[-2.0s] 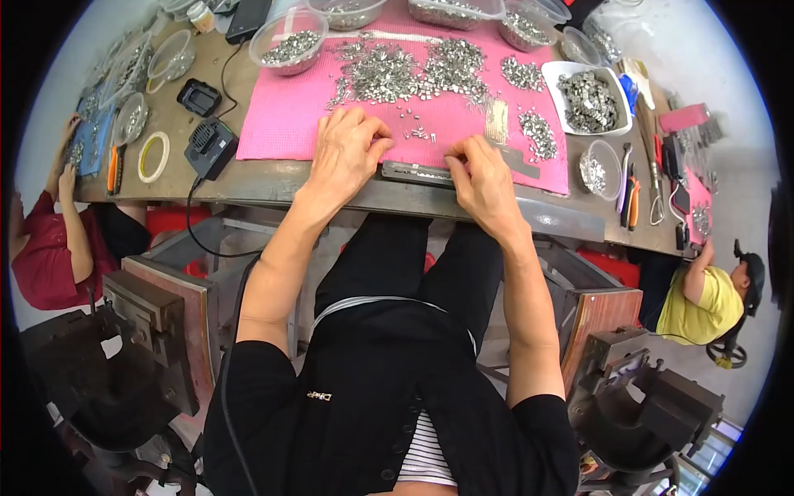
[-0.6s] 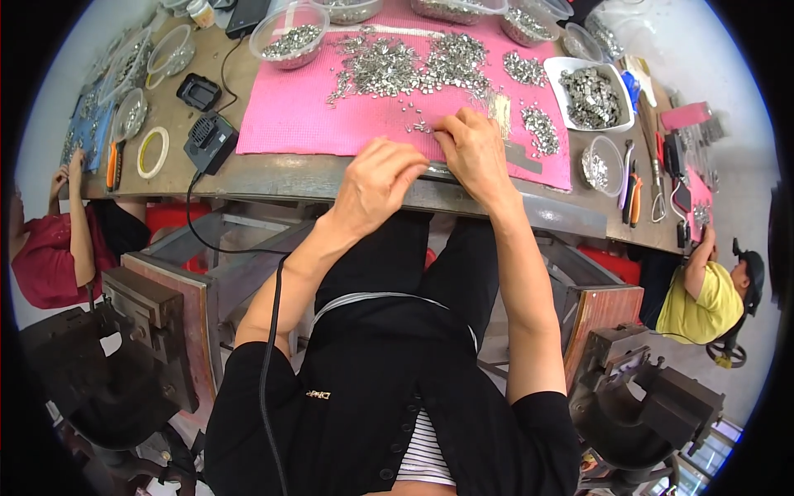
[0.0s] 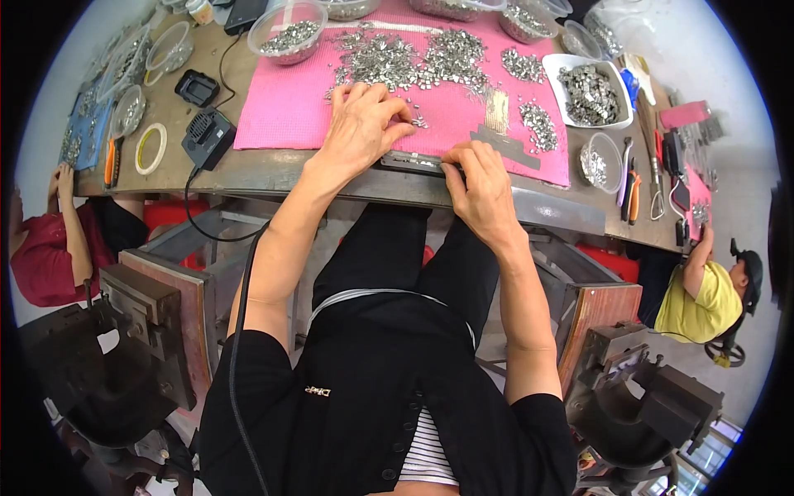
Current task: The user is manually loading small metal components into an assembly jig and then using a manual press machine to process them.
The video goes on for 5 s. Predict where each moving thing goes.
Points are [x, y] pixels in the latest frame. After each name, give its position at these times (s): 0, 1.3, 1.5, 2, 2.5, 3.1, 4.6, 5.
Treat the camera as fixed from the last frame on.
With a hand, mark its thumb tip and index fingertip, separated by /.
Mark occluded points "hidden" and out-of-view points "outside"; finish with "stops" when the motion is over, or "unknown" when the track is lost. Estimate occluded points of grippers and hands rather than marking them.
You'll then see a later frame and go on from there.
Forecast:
left hand: [407, 124]/[403, 116] [424, 156]/[423, 150] [425, 159]/[424, 153] [428, 165]/[428, 156] [426, 164]/[428, 157] [427, 166]/[430, 156] [395, 119]/[388, 116] [389, 116]/[387, 109]
right hand: [446, 166]/[450, 160] [444, 135]/[449, 130] [446, 133]/[450, 129] [456, 156]/[462, 154] [451, 165]/[456, 159] [446, 167]/[450, 161] [459, 162]/[463, 156] [452, 168]/[455, 163]

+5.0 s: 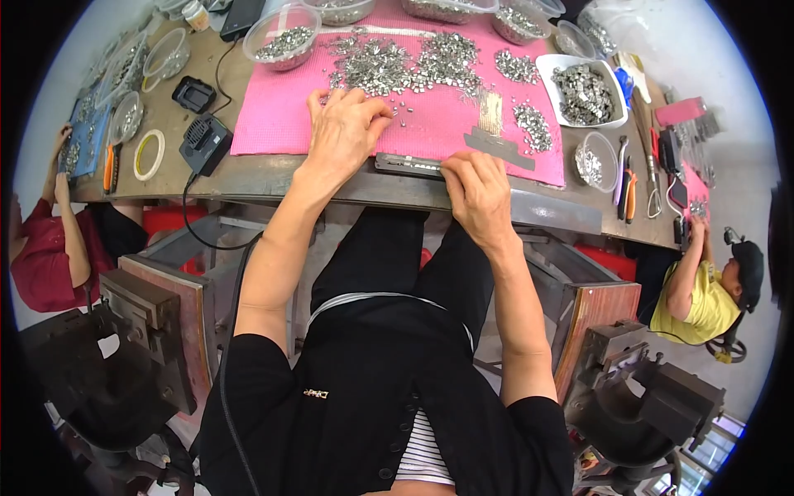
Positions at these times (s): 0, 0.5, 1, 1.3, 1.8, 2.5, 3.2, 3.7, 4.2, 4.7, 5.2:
long hinged steel assembly jig: [427, 169] [431, 171] [430, 170] [430, 169] [431, 170] [452, 173] [456, 172] [454, 172] [440, 175] [608, 312] [613, 354]
left hand: [384, 119]/[382, 113] [388, 120]/[385, 113] [394, 125]/[391, 121] [396, 127]/[389, 121] [397, 124]/[395, 119] [442, 167]/[440, 162] [447, 167]/[446, 160] [441, 172]/[443, 162] [383, 169]/[381, 142] [598, 277]/[616, 264] [627, 342]/[635, 340]
right hand: [447, 171]/[450, 165] [486, 159]/[485, 151] [487, 159]/[486, 151] [488, 159]/[486, 152] [485, 160]/[485, 152] [485, 161]/[486, 152] [485, 158]/[486, 151] [482, 158]/[484, 151] [471, 204]/[487, 170] [591, 350]/[611, 349] [588, 350]/[595, 370]

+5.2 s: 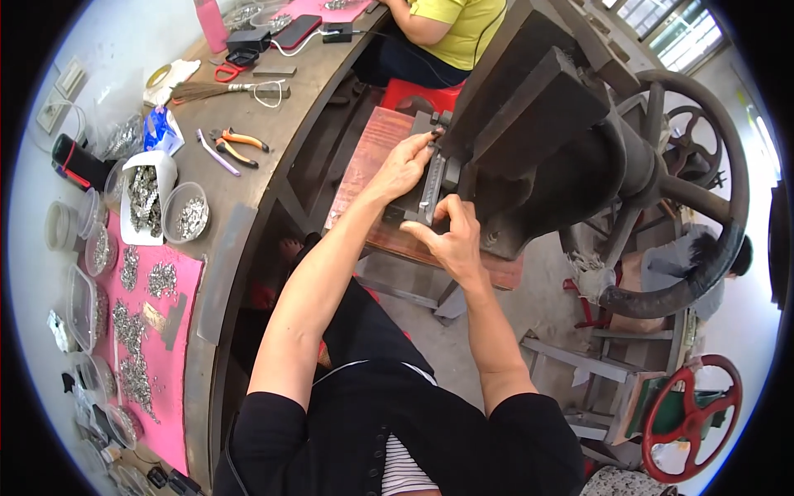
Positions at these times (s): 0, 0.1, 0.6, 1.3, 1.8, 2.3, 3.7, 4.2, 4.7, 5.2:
long hinged steel assembly jig: [433, 180] [434, 181] [432, 181] [433, 183] [434, 180] [444, 174] [454, 176] [446, 179] [441, 160] [422, 201]
dark iron press handwheel with rag: [660, 180] [660, 180] [657, 180] [659, 176] [659, 175] [657, 177] [665, 182] [651, 185] [647, 179] [641, 176]
left hand: [431, 148]/[437, 130] [432, 149]/[437, 130] [428, 220]/[426, 193] [436, 233]/[422, 182] [434, 231]/[419, 188] [451, 227]/[436, 168] [456, 212]/[444, 157] [445, 212]/[433, 160] [442, 155]/[453, 121] [414, 213]/[407, 193]
right hand: [407, 228]/[440, 218] [419, 226]/[446, 216] [636, 279]/[643, 279] [690, 252]/[691, 261] [725, 209]/[721, 223] [727, 207]/[721, 226] [673, 270]/[687, 274] [660, 265]/[683, 271] [729, 179]/[745, 165] [547, 211]/[553, 183]

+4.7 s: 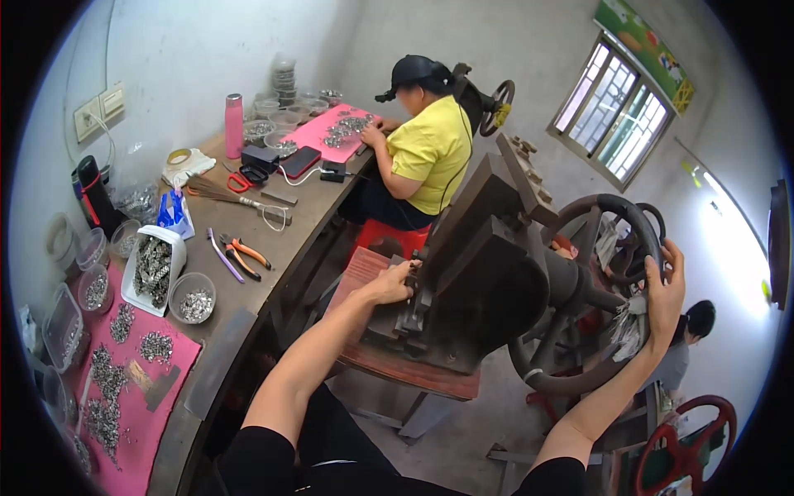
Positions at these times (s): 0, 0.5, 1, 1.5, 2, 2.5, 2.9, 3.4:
long hinged steel assembly jig: [411, 295] [395, 327] [211, 403] [180, 418] [174, 423] [175, 421] [175, 422] [166, 452]
left hand: [411, 291]/[422, 262] [389, 336]/[384, 320] [206, 424]/[189, 416] [170, 437]/[159, 429] [168, 463]/[152, 455] [168, 467]/[163, 457] [155, 440]/[148, 432] [176, 371]/[165, 347]
right hand: [652, 259]/[668, 241] [491, 326]/[493, 305] [236, 384]/[212, 375] [188, 413]/[168, 397] [188, 413]/[169, 391] [182, 409]/[168, 392] [166, 397]/[165, 393] [190, 366]/[174, 353]

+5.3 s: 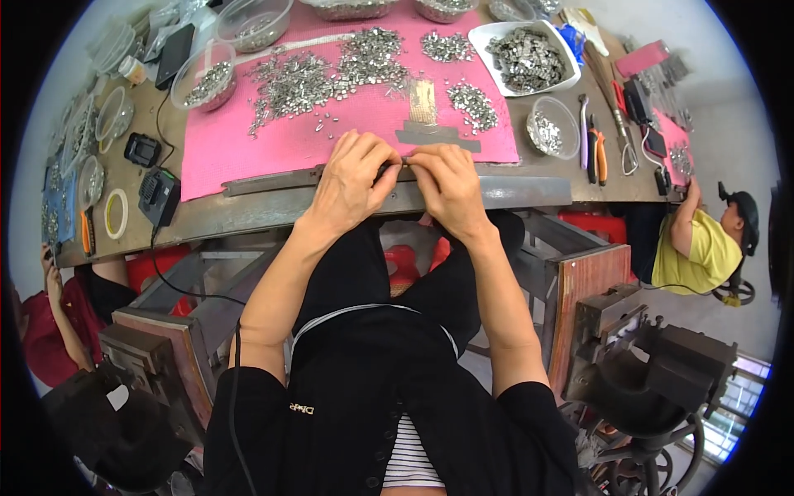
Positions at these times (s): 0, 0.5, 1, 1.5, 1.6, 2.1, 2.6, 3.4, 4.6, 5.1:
long hinged steel assembly jig: [395, 174] [405, 167] [375, 171] [361, 174] [364, 172] [361, 171] stops
left hand: [394, 167]/[391, 160] [408, 163]/[398, 150] [354, 149]/[349, 144] [307, 138]/[304, 129] [297, 129]/[293, 113] [311, 145]/[314, 126] [307, 126]/[304, 122] [306, 128]/[300, 126] [303, 129]/[299, 105] [287, 141]/[288, 130]
right hand: [425, 163]/[426, 157] [477, 140]/[477, 135] [460, 142]/[465, 140] [407, 170]/[406, 164] [408, 172]/[405, 165] [403, 148]/[397, 138] [329, 112]/[330, 107] [377, 119]/[374, 115] [367, 128]/[365, 122] [382, 129]/[386, 126]

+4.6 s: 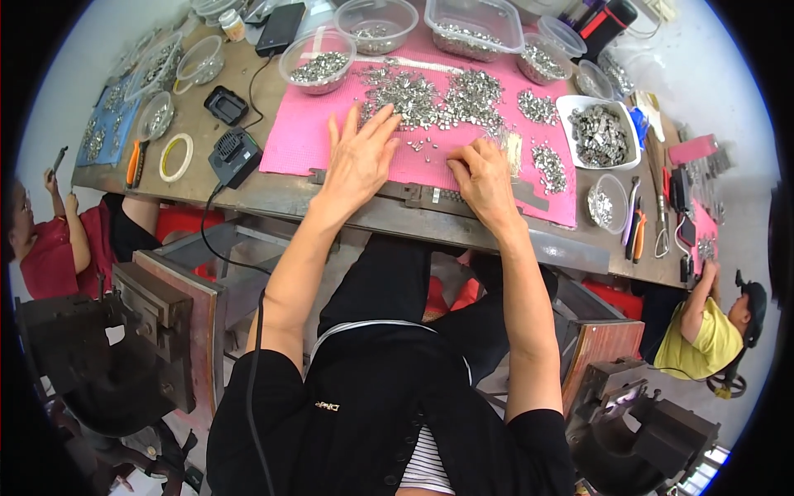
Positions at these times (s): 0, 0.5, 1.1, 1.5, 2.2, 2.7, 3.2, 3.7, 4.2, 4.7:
left hand: [397, 144]/[398, 121] [380, 151]/[383, 141] [397, 146]/[394, 140] [388, 146]/[385, 141] [391, 147]/[391, 142] [450, 200]/[450, 191] [393, 136]/[396, 128] [394, 135]/[395, 129] [392, 135]/[389, 130] [393, 142]/[392, 138]
right hand: [452, 162]/[453, 156] [465, 167]/[469, 165] [454, 204]/[457, 197] [441, 156]/[439, 151] [434, 142]/[436, 139] [467, 202]/[470, 195] [463, 199]/[463, 191] [410, 142]/[417, 139] [467, 196]/[474, 195] [486, 198]/[490, 194]

